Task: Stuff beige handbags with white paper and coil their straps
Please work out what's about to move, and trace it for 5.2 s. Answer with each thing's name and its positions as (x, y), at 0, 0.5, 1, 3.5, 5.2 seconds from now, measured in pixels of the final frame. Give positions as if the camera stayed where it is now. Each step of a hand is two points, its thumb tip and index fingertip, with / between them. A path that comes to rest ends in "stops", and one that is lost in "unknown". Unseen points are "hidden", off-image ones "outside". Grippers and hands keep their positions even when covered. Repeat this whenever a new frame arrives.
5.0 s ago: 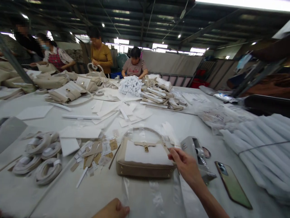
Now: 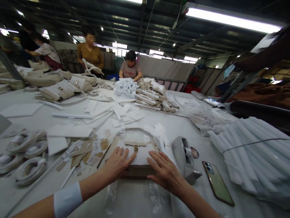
left hand: (125, 172)/(136, 153) (126, 163)/(133, 160) (122, 166)/(132, 159) unknown
right hand: (151, 174)/(148, 161) (147, 165)/(140, 161) (148, 166)/(139, 160) (147, 166)/(139, 165) unknown

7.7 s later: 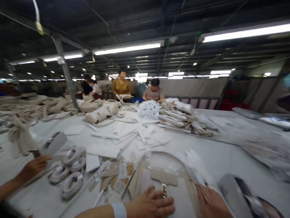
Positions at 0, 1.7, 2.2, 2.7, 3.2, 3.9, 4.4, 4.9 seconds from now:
beige handbag: (164, 191) (167, 197) (168, 197) (167, 191) (166, 187) (164, 191) (165, 190) (165, 193)
left hand: outside/(173, 211) outside/(179, 204) outside/(181, 211) unknown

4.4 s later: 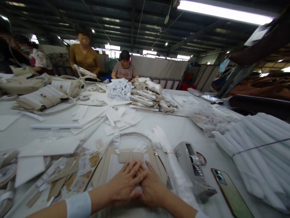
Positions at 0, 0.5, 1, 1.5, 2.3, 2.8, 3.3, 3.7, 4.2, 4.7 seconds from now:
clear plastic strip: hidden hidden (148, 139) (146, 138) (146, 142) (148, 171) (148, 177) (149, 179) (153, 189) (162, 209)
left hand: (143, 194)/(148, 169) (139, 190)/(146, 170) (141, 190)/(146, 170) (140, 189)/(146, 170) (140, 189)/(145, 168) (139, 190)/(144, 170) (140, 192)/(147, 174) (142, 195)/(148, 178) (147, 193)/(151, 179) (147, 194)/(153, 180)
right hand: (133, 195)/(129, 167) (150, 145)/(142, 136) (146, 135)/(143, 134) (145, 148)/(139, 138) (144, 143)/(145, 146) (156, 178)/(144, 174) (157, 188)/(145, 184) (154, 199)/(145, 188) (166, 203)/(160, 191) outside

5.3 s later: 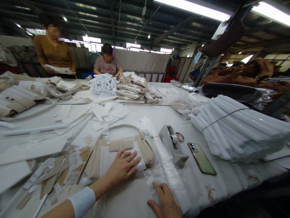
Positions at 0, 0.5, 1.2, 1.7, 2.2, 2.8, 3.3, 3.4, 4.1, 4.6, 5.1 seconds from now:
clear plastic strip: (152, 180) (151, 178) (150, 179) (149, 188) (149, 186) (144, 190) (144, 194) (144, 192) (147, 193) (145, 190) (146, 186)
right hand: (152, 193)/(153, 182) (156, 188)/(154, 184) (156, 194)/(150, 183) (151, 198)/(143, 201) (154, 207)/(144, 206) (150, 206)/(140, 202) (149, 216)/(140, 217) (149, 214)/(141, 215) (153, 216)/(144, 214) (152, 180)/(150, 176) (142, 158)/(145, 158)

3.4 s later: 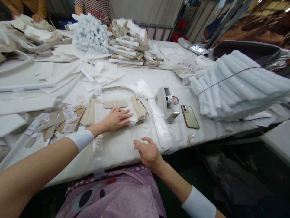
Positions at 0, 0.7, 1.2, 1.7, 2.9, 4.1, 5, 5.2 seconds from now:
beige handbag: (114, 113) (115, 112) (115, 112) (114, 114) (115, 114) (117, 109) (117, 109) (119, 108)
clear plastic strip: (138, 136) (140, 135) (139, 136) (140, 134) (142, 128) (141, 121) (137, 123) (135, 124)
left hand: (129, 121)/(133, 115) (131, 122)/(134, 115) (130, 121)/(133, 114) (130, 122)/(135, 116) (129, 122)/(132, 114) (123, 109)/(119, 98) (123, 111)/(121, 100) (123, 112)/(122, 100)
right hand: (141, 148)/(134, 149) (143, 148)/(136, 147) (146, 129)/(144, 127) (138, 114)/(141, 115) (138, 113)/(141, 119) (145, 132)/(144, 133) (129, 107)/(132, 105) (129, 111)/(131, 111)

